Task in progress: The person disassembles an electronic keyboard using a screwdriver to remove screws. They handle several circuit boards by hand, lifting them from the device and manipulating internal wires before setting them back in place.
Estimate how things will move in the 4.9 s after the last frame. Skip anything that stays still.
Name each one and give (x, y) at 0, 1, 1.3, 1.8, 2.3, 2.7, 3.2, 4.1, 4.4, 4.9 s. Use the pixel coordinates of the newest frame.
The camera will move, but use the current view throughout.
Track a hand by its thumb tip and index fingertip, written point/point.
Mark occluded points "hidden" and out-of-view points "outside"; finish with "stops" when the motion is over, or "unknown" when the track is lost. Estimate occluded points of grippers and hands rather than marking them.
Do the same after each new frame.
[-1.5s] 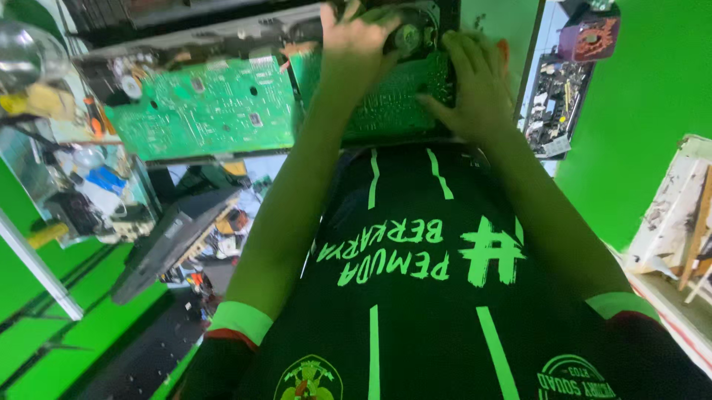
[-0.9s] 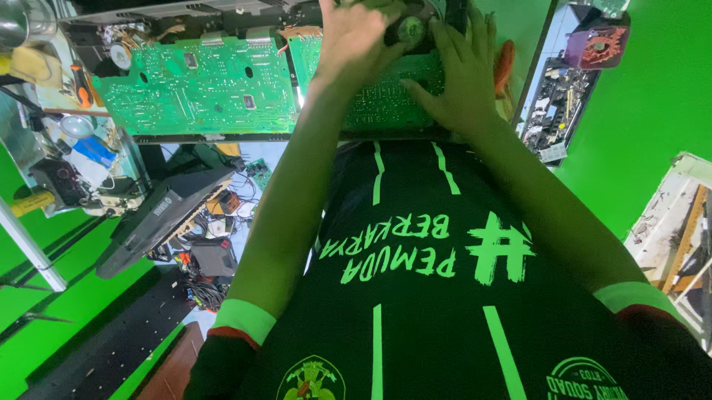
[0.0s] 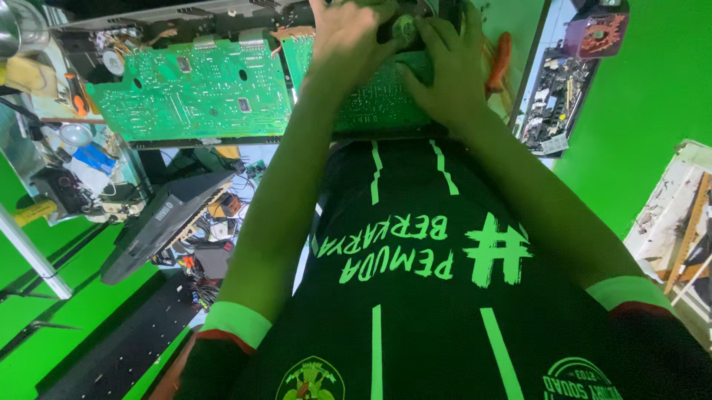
small black screw: hidden hidden hidden hidden hidden hidden hidden hidden (390, 55) (356, 113)
left hand: (397, 40)/(388, 11) (399, 46)/(379, 36) (402, 51)/(401, 22) (407, 73)/(395, 27) (398, 71)/(391, 39) (397, 68)/(380, 31) (392, 34)/(373, 32) (362, 61)/(360, 45) (382, 60)/(380, 56) (352, 128)/(352, 92)
right hand: (402, 73)/(422, 20) (404, 74)/(414, 24) (405, 77)/(417, 24) (410, 78)/(417, 28) (408, 72)/(418, 26) (404, 69)/(408, 26) (407, 50)/(411, 15) (404, 47)/(409, 22) (407, 47)/(406, 41) (411, 103)/(415, 76)

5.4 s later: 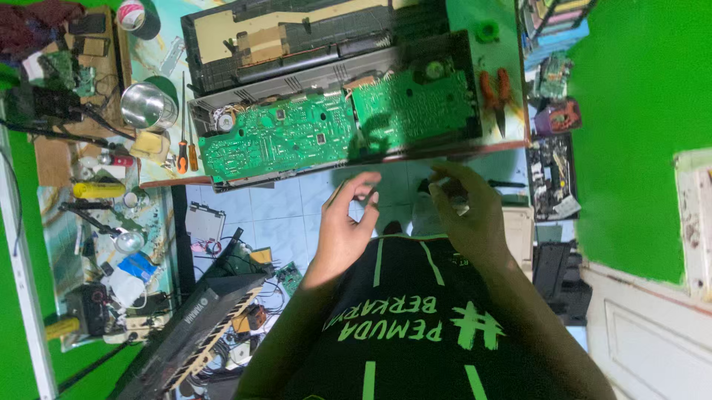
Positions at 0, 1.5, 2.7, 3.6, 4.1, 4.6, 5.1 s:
small black screw: (377, 189) (364, 236) (228, 263) hidden hidden hidden hidden
left hand: (373, 204)/(374, 178) (361, 240)/(361, 234) (228, 271)/(230, 270) (207, 164)/(210, 158) (263, 177)/(265, 157) (266, 192)/(270, 161) (251, 166)/(260, 153)
right hand: (436, 190)/(440, 169) (457, 199)/(454, 189) (276, 217)/(274, 211) (236, 153)/(242, 140) (260, 173)/(269, 173) (264, 183)/(274, 190) (253, 174)/(269, 172)

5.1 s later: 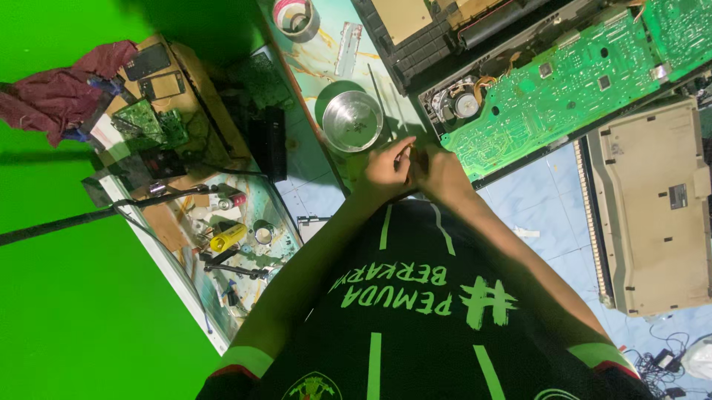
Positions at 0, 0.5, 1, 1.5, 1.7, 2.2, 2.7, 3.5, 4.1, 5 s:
small black screw: hidden (406, 156) (397, 153) (434, 153) (465, 142) (633, 155) (709, 101) outside hidden hidden
left hand: (408, 155)/(413, 138) (403, 159)/(400, 157) (395, 162)/(393, 166) (431, 159)/(427, 157) (466, 146)/(460, 153) (633, 163)/(624, 158) (711, 108)/(697, 97) outside outside/(704, 1) (677, 14)/outside
right hand: (411, 164)/(421, 156) (410, 159)/(420, 158) (426, 154)/(425, 145) (517, 169)/(522, 166) (576, 178)/(578, 176) outside outside outside outside outside

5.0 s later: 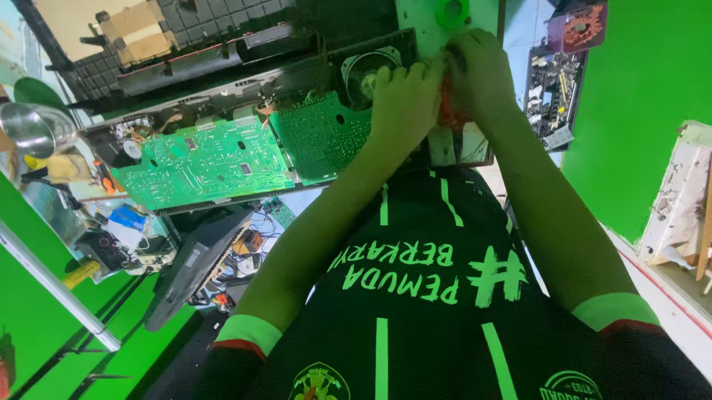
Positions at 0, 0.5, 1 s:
left hand: (435, 90)/(433, 63) (414, 105)/(427, 103) (396, 110)/(407, 106)
right hand: (452, 55)/(452, 47) (428, 100)/(433, 93) (407, 109)/(408, 101)

